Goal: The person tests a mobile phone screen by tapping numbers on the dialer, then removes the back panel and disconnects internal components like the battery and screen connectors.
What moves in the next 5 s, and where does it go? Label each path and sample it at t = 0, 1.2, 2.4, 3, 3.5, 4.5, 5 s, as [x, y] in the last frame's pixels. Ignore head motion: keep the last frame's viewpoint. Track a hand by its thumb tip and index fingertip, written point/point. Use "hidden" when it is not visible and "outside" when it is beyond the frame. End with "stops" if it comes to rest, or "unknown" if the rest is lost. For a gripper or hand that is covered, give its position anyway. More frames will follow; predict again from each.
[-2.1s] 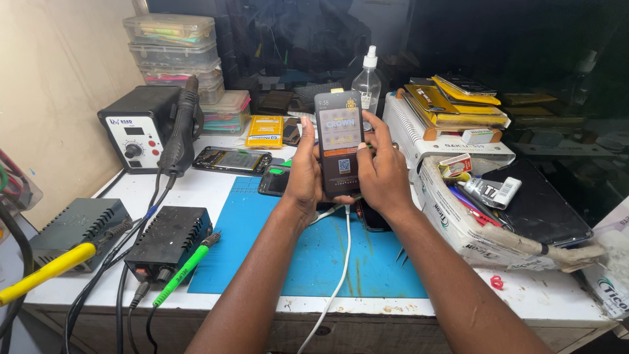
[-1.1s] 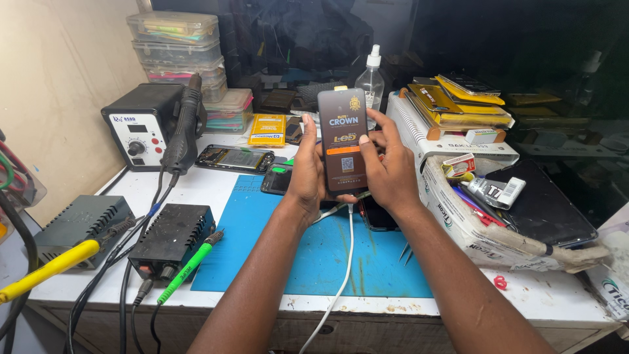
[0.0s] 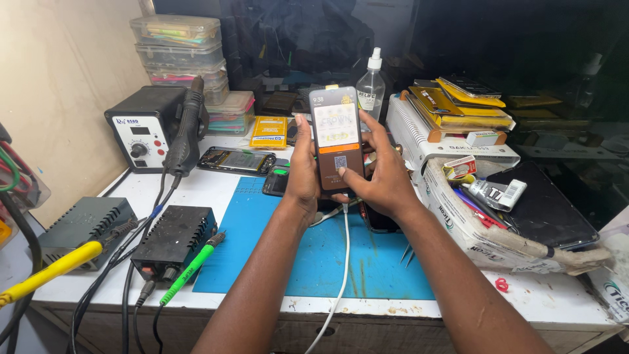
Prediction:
right hand: [344, 171]/[361, 110] [357, 146]/[366, 117] [359, 148]/[366, 117] [339, 158]/[367, 113] [366, 143]/[367, 117] [340, 162]/[364, 112] [357, 145]/[360, 110]

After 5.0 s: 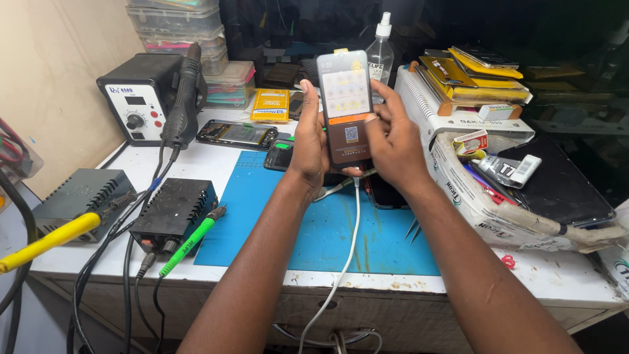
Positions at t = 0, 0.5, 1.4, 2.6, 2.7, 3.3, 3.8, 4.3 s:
right hand: [366, 115]/[370, 78] [358, 120]/[374, 79] [354, 122]/[379, 80] [343, 128]/[379, 84] [341, 132]/[380, 84] [345, 129]/[378, 81] [378, 116]/[377, 82] [382, 114]/[376, 84]

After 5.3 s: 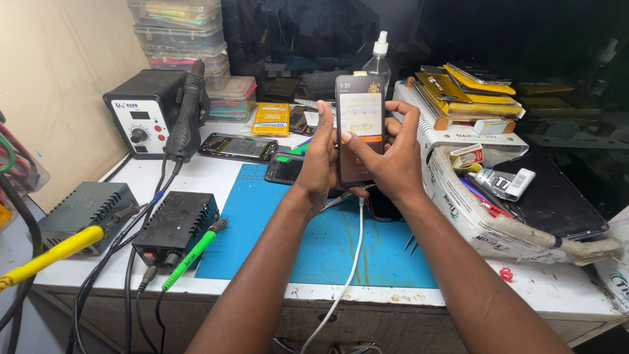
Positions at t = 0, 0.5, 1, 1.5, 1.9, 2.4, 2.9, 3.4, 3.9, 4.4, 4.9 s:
smartphone with Crown LCD screen: [360, 130] [348, 127] [345, 128] [351, 127] [349, 128] [345, 126] [345, 125] [352, 123] stops
left hand: [321, 106]/[374, 127] [311, 103]/[366, 119] [310, 102]/[359, 119] [318, 100]/[365, 123] [316, 103]/[364, 127] [309, 103]/[359, 118] [319, 103]/[364, 121] [340, 121]/[354, 129] [345, 130]/[359, 133] [343, 134]/[359, 132] [349, 137]/[360, 133]
right hand: [348, 136]/[385, 105] [352, 144]/[375, 103] [361, 131]/[372, 103] [377, 122]/[381, 102] [370, 130]/[376, 105] [342, 162]/[373, 97] [354, 155]/[374, 96] [361, 143]/[383, 93] [367, 128]/[387, 100] [365, 136]/[386, 98] [365, 139]/[383, 96]

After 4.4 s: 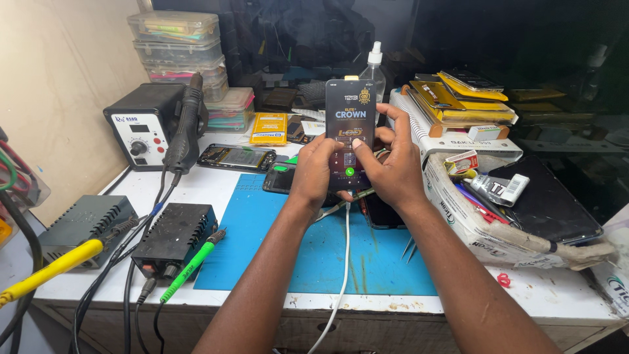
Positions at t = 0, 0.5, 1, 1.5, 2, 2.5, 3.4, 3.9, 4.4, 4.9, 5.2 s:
left hand: [337, 142]/[353, 140] [343, 145]/[354, 141] [346, 151]/[353, 140] [346, 153]/[353, 142] [340, 152]/[349, 146] [334, 145]/[353, 137] [336, 148]/[351, 141] [342, 138]/[354, 143] [347, 142]/[352, 142] [346, 150]/[350, 139] [344, 154]/[330, 116]
right hand: [359, 144]/[378, 107] [358, 147]/[375, 104] [360, 148]/[376, 104] [360, 150]/[373, 105] [349, 157]/[371, 104] [351, 156]/[369, 106] [353, 149]/[369, 113] [354, 142]/[371, 114] [358, 145]/[368, 111] stops

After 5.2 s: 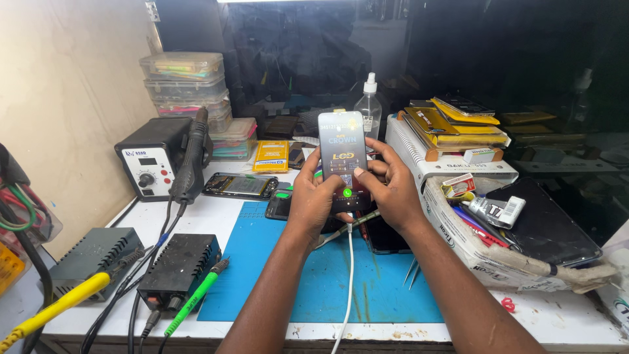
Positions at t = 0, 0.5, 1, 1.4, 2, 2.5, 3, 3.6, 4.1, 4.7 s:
left hand: [341, 180]/[327, 144] [337, 174]/[334, 143] [333, 179]/[331, 143] [335, 182]/[331, 142] [335, 183]/[332, 142] [334, 182]/[333, 142] [334, 182]/[331, 141] [337, 175]/[336, 144] [335, 174]/[335, 144] [346, 168]/[335, 144]

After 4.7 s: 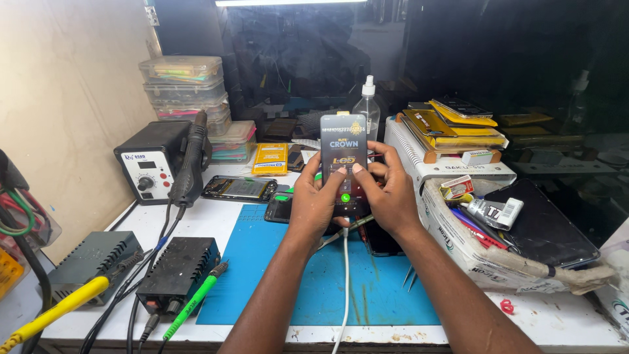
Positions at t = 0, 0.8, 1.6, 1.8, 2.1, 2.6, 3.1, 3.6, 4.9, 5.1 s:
left hand: [345, 170]/[333, 145] [337, 170]/[337, 146] [343, 174]/[331, 146] [346, 173]/[330, 145] [345, 168]/[332, 151] [333, 170]/[334, 146] [337, 177]/[336, 141] [335, 178]/[335, 141] [332, 165]/[334, 145] [334, 174]/[334, 143]

